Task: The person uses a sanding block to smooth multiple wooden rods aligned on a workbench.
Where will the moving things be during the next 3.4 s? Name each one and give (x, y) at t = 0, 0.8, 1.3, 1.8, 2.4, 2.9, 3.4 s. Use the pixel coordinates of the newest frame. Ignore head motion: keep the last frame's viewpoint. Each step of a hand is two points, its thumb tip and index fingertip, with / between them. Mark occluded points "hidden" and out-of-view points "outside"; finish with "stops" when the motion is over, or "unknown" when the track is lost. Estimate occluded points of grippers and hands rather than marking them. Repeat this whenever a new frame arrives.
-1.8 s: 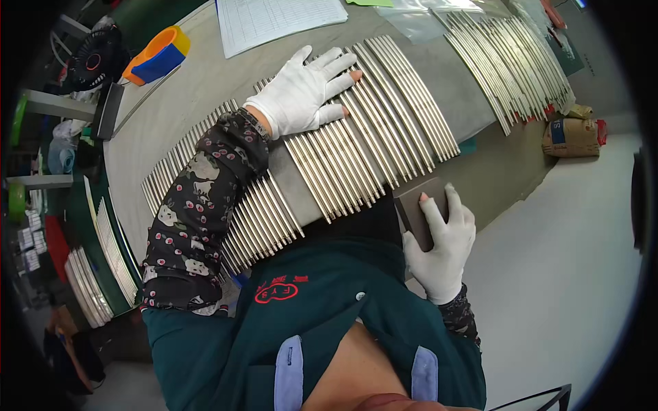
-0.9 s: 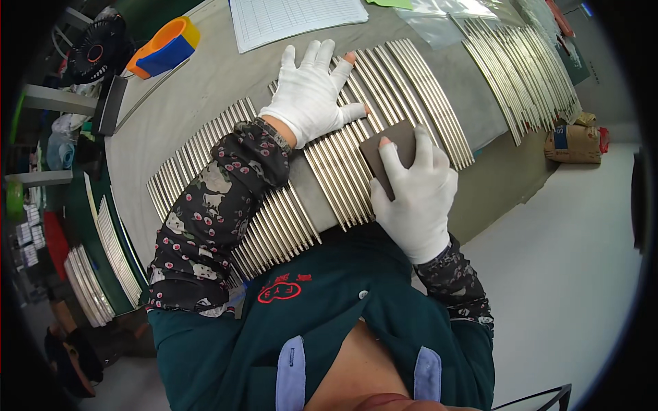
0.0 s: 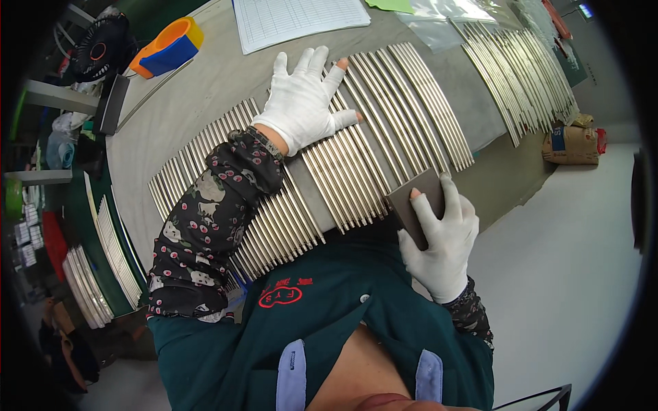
dark brown sanding block: (417, 206) (421, 220) (410, 191) (458, 215) (452, 202) (428, 155) (462, 201)
right hand: (408, 235)/(413, 194) (410, 250)/(415, 210) (400, 216)/(409, 177) (444, 233)/(461, 199) (436, 224)/(452, 185) (420, 179)/(428, 142) (448, 225)/(457, 186)

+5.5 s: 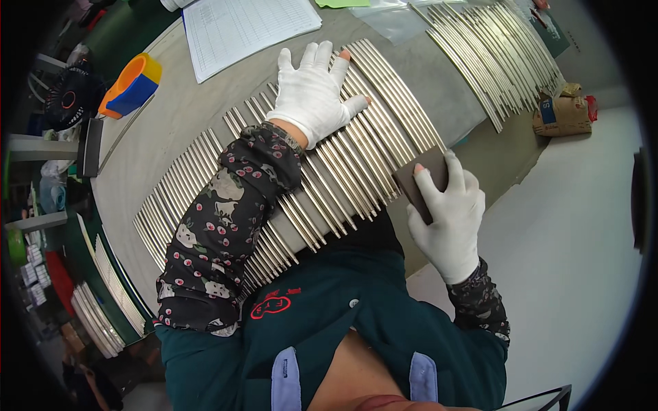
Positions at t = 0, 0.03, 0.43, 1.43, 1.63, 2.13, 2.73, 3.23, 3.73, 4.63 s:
dark brown sanding block: (422, 182) (420, 177) (458, 215) (448, 215) (451, 213) (456, 208) (385, 100) (425, 151) (459, 221) (447, 221)
bunch of shiny thin rods: (347, 137) (349, 138) (352, 138) (359, 132) (356, 132) (358, 133) (355, 134) (358, 136) (366, 132) (366, 131)
left hand: (363, 98)/(340, 49) (365, 98)/(341, 49) (362, 96)/(339, 49) (379, 87)/(352, 39) (375, 88)/(348, 41) (373, 86)/(349, 43) (356, 80)/(337, 41) (360, 78)/(342, 41) (375, 83)/(370, 34) (394, 124)/(403, 74)
right hand: (410, 193)/(412, 156) (414, 198)/(416, 162) (446, 234)/(454, 198) (438, 234)/(450, 202) unknown

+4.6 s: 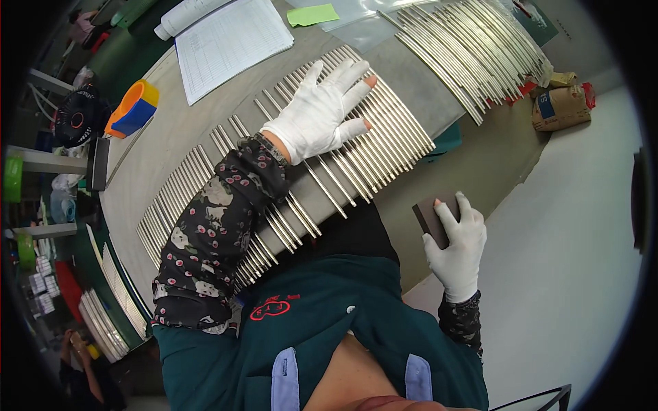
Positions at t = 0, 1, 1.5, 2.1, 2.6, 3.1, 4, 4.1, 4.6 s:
dark brown sanding block: (437, 218) (395, 141) (414, 167) (407, 162) (406, 162) (426, 214) (396, 177) (379, 154) (416, 190)
bunch of shiny thin rods: (344, 137) (338, 136) (341, 139) (340, 139) (338, 139) (337, 141) (332, 140) stops
left hand: (369, 126)/(375, 78) (343, 153)/(352, 103) (345, 156)/(350, 106) (343, 157)/(344, 108) (342, 157)/(345, 106) (335, 166)/(335, 111) (326, 177)/(326, 120) (327, 179)/(329, 121) (338, 165)/(341, 104)
right hand: (428, 238)/(436, 205) (392, 167)/(392, 126) (412, 191)/(409, 155) (403, 186)/(403, 151) (402, 185)/(400, 150) (419, 234)/(422, 197) (391, 204)/(391, 163) (376, 177)/(375, 140) (414, 219)/(414, 174)

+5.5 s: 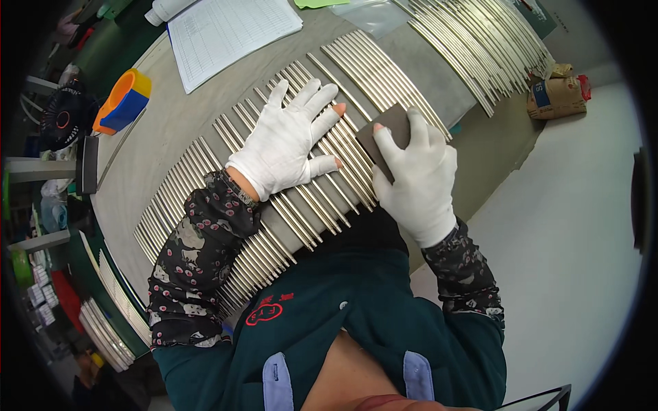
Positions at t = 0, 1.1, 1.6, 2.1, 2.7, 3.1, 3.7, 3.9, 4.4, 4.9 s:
dark brown sanding block: (385, 140) (429, 190) (374, 136) (421, 188) (393, 142) (423, 197) (420, 177) (392, 138) (434, 189) (436, 192)
left hand: (335, 162)/(339, 104) (340, 159)/(338, 100) (334, 161)/(337, 103) (342, 160)/(340, 100) (359, 148)/(354, 90) (361, 141)/(359, 85) unknown
right hand: (385, 166)/(380, 127) (420, 214)/(426, 176) (376, 163)/(371, 125) (416, 213)/(415, 175) (389, 167)/(390, 129) (418, 222)/(420, 185) (413, 204)/(415, 165) (389, 161)/(389, 122) (428, 213)/(429, 172) (432, 218)/(436, 178)

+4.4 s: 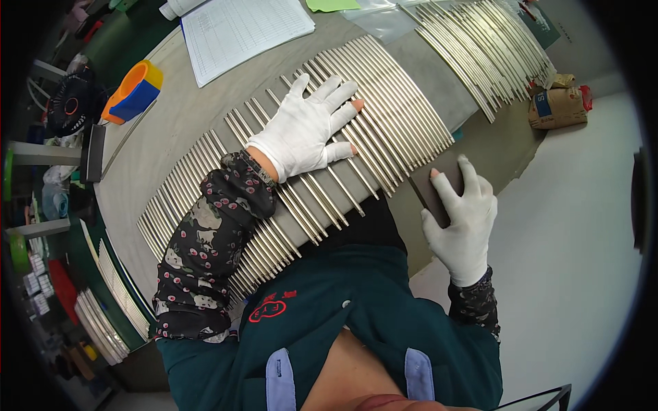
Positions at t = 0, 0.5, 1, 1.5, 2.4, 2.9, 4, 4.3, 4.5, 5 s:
dark brown sanding block: (438, 190) (440, 193) (437, 193) (443, 199) (409, 200) (373, 161) (395, 172) (401, 182) (392, 170) (413, 207)
bunch of shiny thin rods: (361, 128) (360, 129) (357, 127) (364, 116) stops
left hand: (356, 152)/(356, 99) (339, 156)/(352, 82) (334, 149)/(338, 90) (288, 106)/(282, 64) (302, 153)/(313, 102) (310, 157)/(319, 103) unknown
right hand: (431, 214)/(433, 173) (435, 219)/(440, 179) (429, 216)/(435, 177) (435, 221)/(444, 183) (403, 224)/(405, 185) (368, 187)/(367, 148) (391, 196)/(389, 157) (397, 206)/(395, 167) (391, 194)/(388, 157) (408, 234)/(409, 194)

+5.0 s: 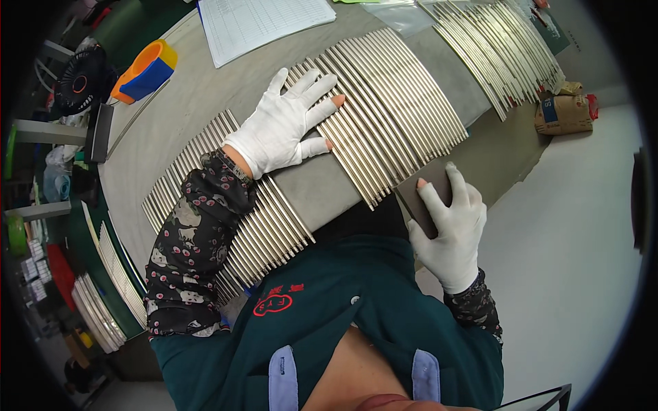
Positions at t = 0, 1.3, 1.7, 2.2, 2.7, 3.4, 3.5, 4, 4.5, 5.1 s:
dark brown sanding block: (425, 197) (422, 204) (388, 149) (399, 179) (381, 148) (425, 198) (424, 194) (381, 137) (400, 178) (418, 199)
left hand: (332, 145)/(343, 94) (337, 143)/(347, 91) (339, 142)/(345, 90) (339, 148)/(349, 91) (338, 146)/(349, 90) (326, 154)/(337, 99) (328, 153)/(337, 99) (334, 155)/(340, 97) (329, 159)/(334, 100) (323, 159)/(331, 100)
right hand: (418, 225)/(421, 184) (413, 230)/(416, 190) (385, 176)/(385, 135) (392, 205)/(391, 164) (378, 174)/(378, 136) (418, 226)/(421, 185) (417, 222)/(421, 181) (380, 167)/(378, 127) (396, 202)/(393, 164) (413, 228)/(416, 187)

